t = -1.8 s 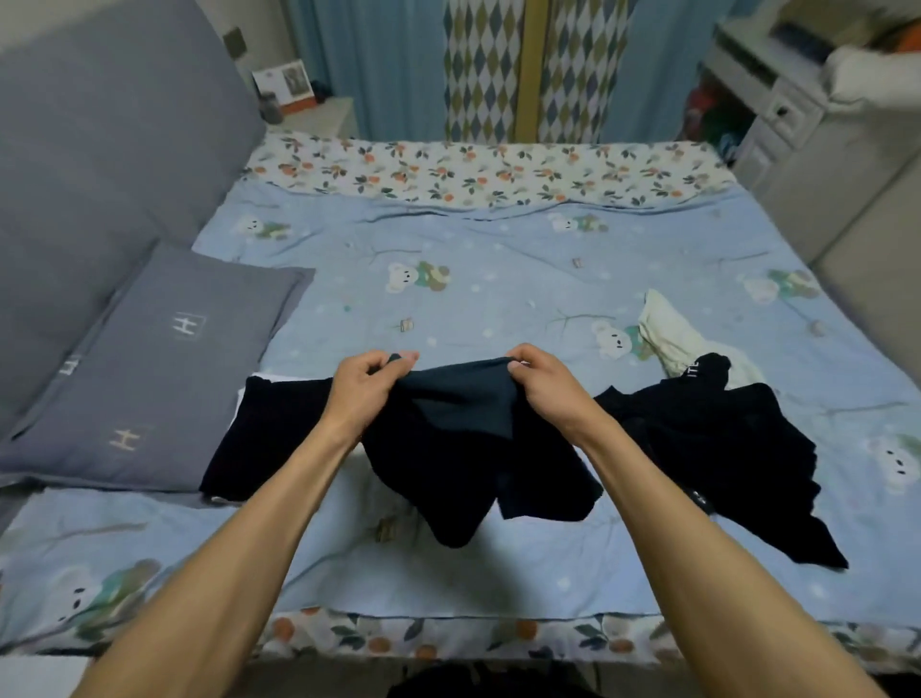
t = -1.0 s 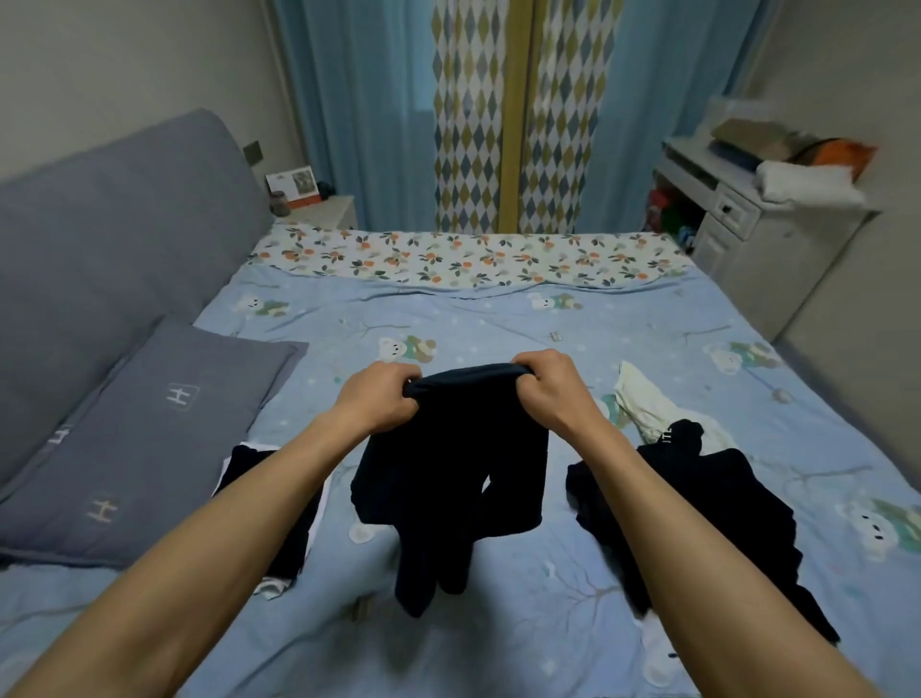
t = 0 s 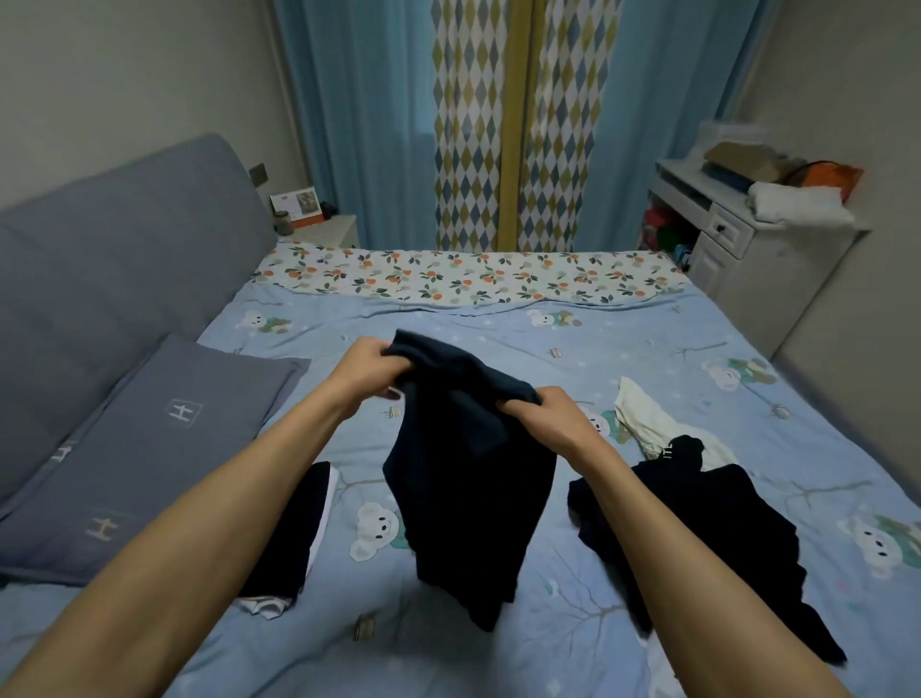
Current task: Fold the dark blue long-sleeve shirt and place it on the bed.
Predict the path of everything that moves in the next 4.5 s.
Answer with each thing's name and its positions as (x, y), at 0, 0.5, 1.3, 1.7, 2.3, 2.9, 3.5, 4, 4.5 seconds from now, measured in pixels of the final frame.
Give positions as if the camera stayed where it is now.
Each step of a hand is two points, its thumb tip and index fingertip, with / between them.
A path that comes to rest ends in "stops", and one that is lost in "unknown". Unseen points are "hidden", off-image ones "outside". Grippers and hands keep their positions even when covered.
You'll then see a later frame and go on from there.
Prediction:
dark blue long-sleeve shirt: (468, 475) (469, 495) (473, 497) (490, 501) (445, 456) (430, 446) outside outside outside
left hand: (402, 366)/(416, 369) (437, 367)/(440, 378) (447, 349)/(449, 343) (470, 394)/(481, 375) (411, 315)/(396, 334) (378, 325)/(369, 354) (354, 471)/(368, 479) outside outside
right hand: (507, 406)/(515, 422) (513, 399)/(515, 399) (489, 405)/(493, 404) (480, 373)/(477, 374) (543, 423)/(546, 423) (526, 377)/(514, 376) (712, 535)/(696, 559) outside outside

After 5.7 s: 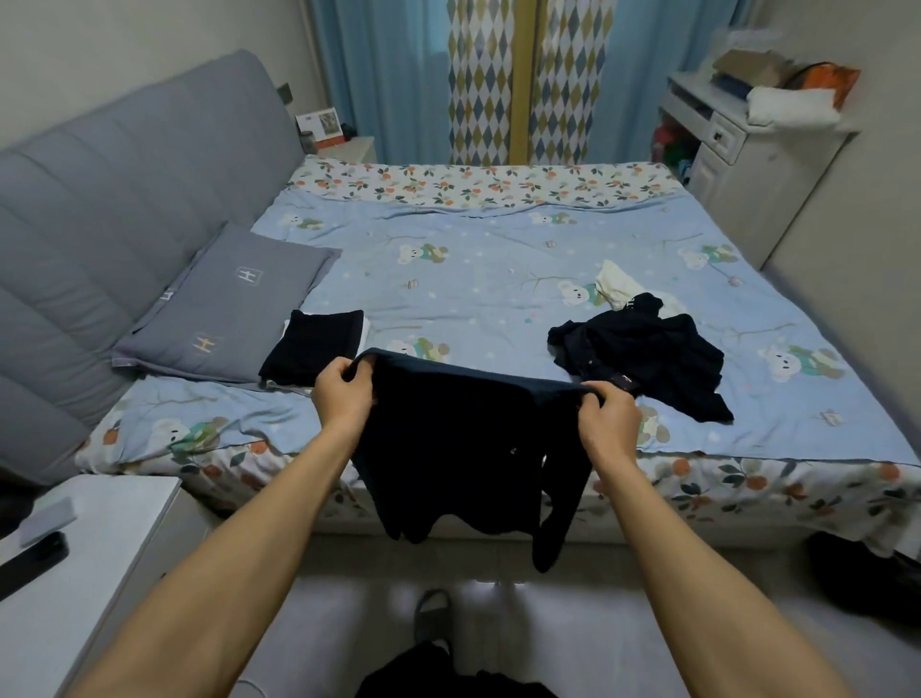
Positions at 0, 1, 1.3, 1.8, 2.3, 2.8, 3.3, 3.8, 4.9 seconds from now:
dark blue long-sleeve shirt: (463, 449) (452, 356) (447, 313) (460, 362) (463, 375) (473, 371) (484, 371) (498, 329) (447, 371)
left hand: (367, 356)/(364, 379) (387, 271)/(378, 281) (402, 236)/(394, 245) (427, 300)/(420, 311) (442, 313)/(438, 315) (497, 334)/(499, 334) (554, 354)/(558, 357) (577, 317)/(584, 323) (370, 384)/(370, 384)
right hand: (594, 398)/(577, 388) (533, 289)/(552, 294) (509, 242)/(528, 252) (501, 297)/(514, 309) (498, 316)/(499, 319) (531, 352)/(537, 347) (557, 379)/(560, 383) (605, 327)/(609, 328) (433, 343)/(431, 344)

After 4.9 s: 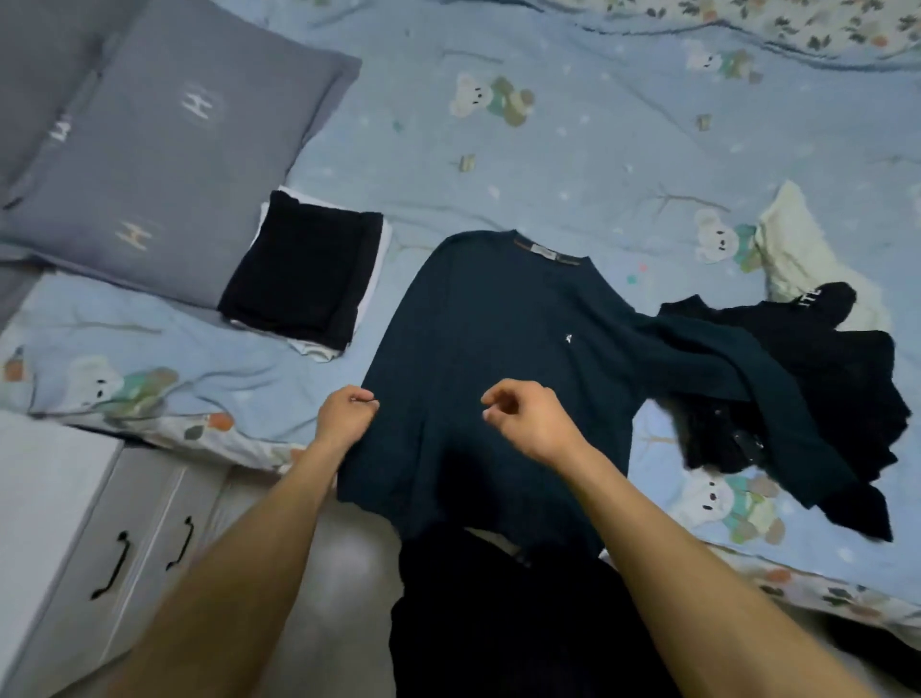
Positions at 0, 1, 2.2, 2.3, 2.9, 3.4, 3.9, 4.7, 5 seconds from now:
dark blue long-sleeve shirt: (497, 389) (460, 361) (654, 405) (647, 408) (683, 389) (554, 378) (528, 365) (545, 378) (549, 378)
left hand: (375, 407)/(376, 404) (205, 254)/(206, 245) (764, 379)/(767, 383) (761, 381)/(766, 385) (766, 372)/(738, 394) (524, 365)/(536, 359) (497, 354)/(501, 356) (630, 301)/(619, 306) (627, 305)/(631, 303)
right hand: (490, 410)/(484, 405) (298, 288)/(292, 289) (793, 451)/(796, 446) (770, 433)/(790, 425) (768, 406)/(777, 420) (575, 435)/(587, 443) (593, 422)/(599, 417) (626, 393)/(636, 391) (638, 400)/(643, 400)

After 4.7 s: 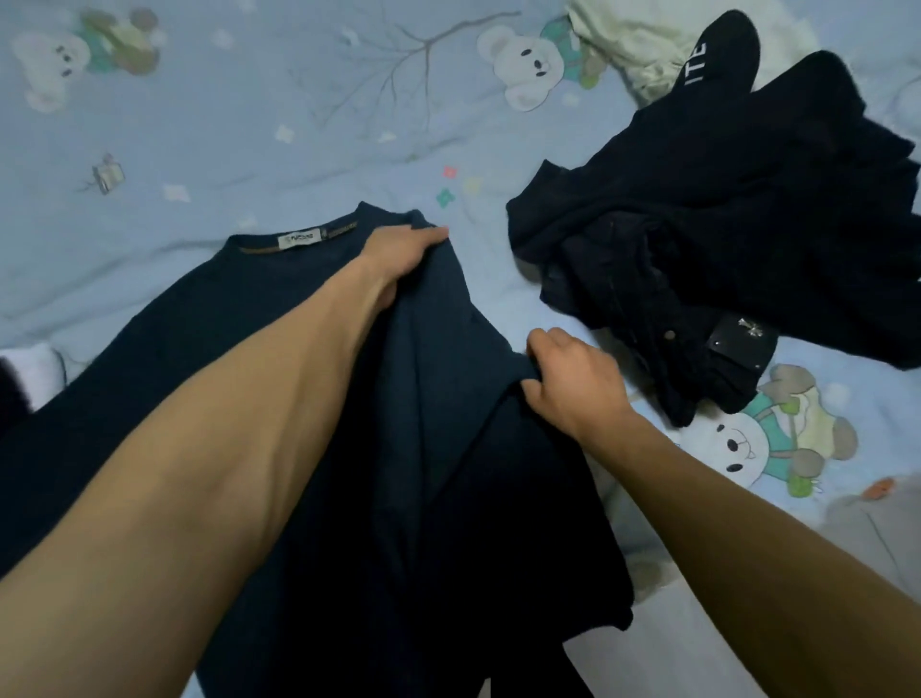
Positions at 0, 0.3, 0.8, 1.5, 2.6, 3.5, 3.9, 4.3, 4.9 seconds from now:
dark blue long-sleeve shirt: (381, 453) (390, 446) (382, 436) (368, 437) (353, 448) (339, 474) (330, 486) (330, 486) (369, 433)
left hand: (453, 232)/(445, 247) (455, 238)/(462, 230) (453, 267)/(452, 263) (426, 436)/(376, 439) (360, 590)/(316, 589) outside outside (319, 556)/(329, 556) (421, 378)/(398, 381)
right hand: (531, 372)/(543, 359) (555, 367)/(563, 360) (541, 351)/(552, 342) (498, 424)/(510, 438) (415, 584)/(418, 590) outside outside (459, 534)/(447, 547) (475, 396)/(504, 407)

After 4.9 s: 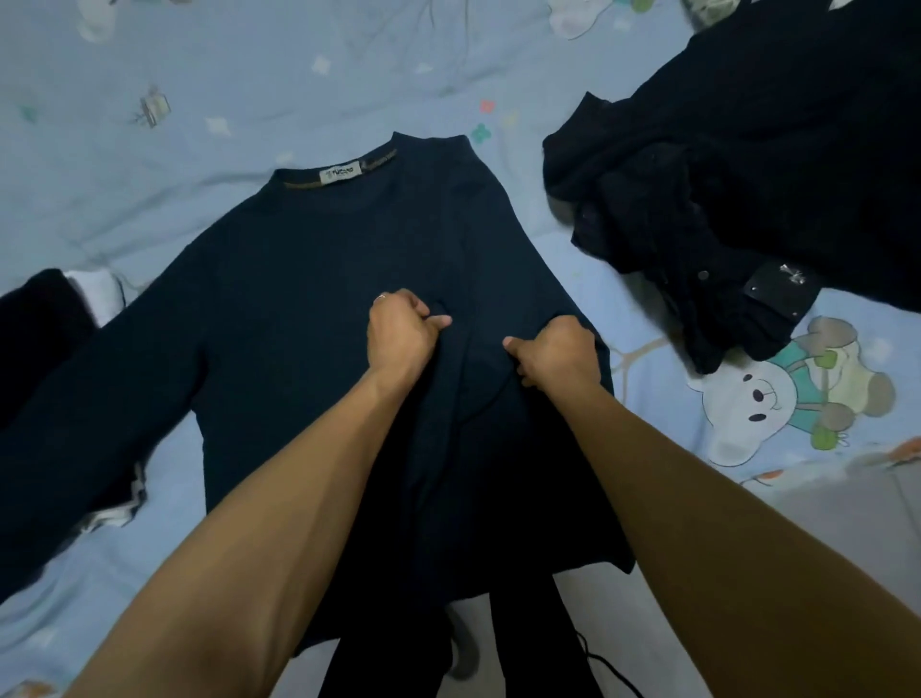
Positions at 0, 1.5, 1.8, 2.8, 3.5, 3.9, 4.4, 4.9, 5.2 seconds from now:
dark blue long-sleeve shirt: (396, 367) (392, 361) (391, 367) (339, 417) (314, 416) (298, 421) (397, 382) (415, 371) (407, 379)
left hand: (448, 316)/(425, 318) (382, 371)/(365, 380) (353, 391)/(353, 419) (253, 567)/(270, 537) (201, 597)/(190, 575) (254, 482)/(268, 482) (457, 227)/(430, 206) (510, 174)/(506, 180) (488, 197)/(478, 198)
right hand: (499, 336)/(527, 349) (439, 387)/(448, 400) (442, 395)/(443, 412) (339, 592)/(333, 597) (349, 569)/(338, 576) (418, 475)/(414, 487) (540, 348)/(545, 286) (603, 303)/(601, 298) (602, 308)/(605, 321)

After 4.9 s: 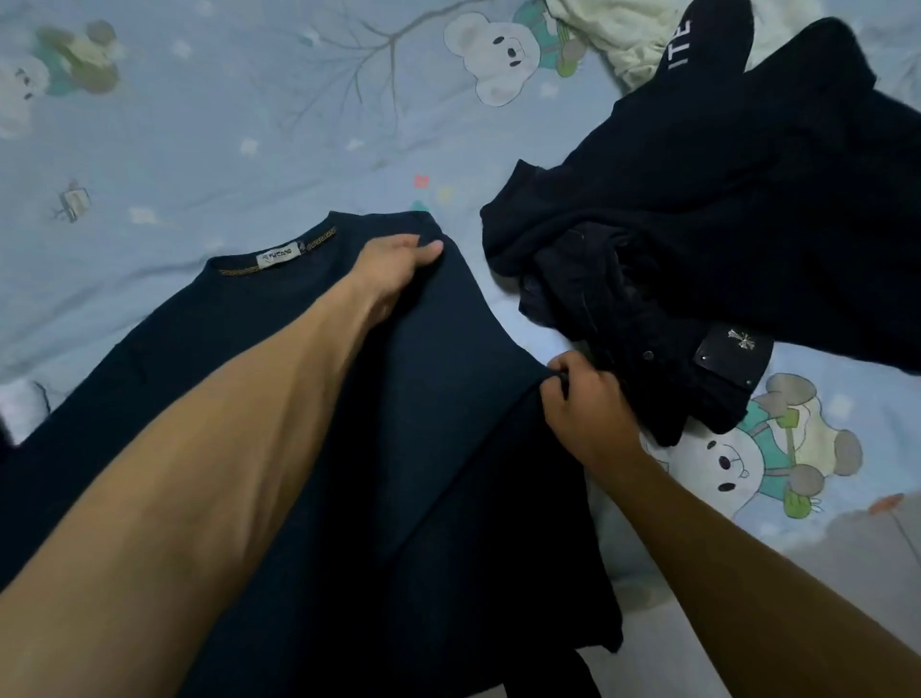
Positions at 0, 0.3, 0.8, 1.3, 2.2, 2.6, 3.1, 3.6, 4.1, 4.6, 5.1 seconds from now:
dark blue long-sleeve shirt: (367, 461) (363, 465) (352, 456) (358, 461) (342, 489) (342, 489) (257, 535) (157, 598) (307, 581) (319, 573) (353, 463)
left hand: (447, 251)/(441, 261) (428, 273)/(419, 273) (536, 430)/(507, 369) (594, 605)/(606, 525) outside outside outside outside outside outside (163, 541)/(152, 476)
right hand: (556, 376)/(554, 368) (556, 379)/(562, 391) (566, 459)/(599, 492) (626, 621)/(632, 626) outside outside outside outside outside (458, 657)/(438, 637) (207, 479)/(217, 434)

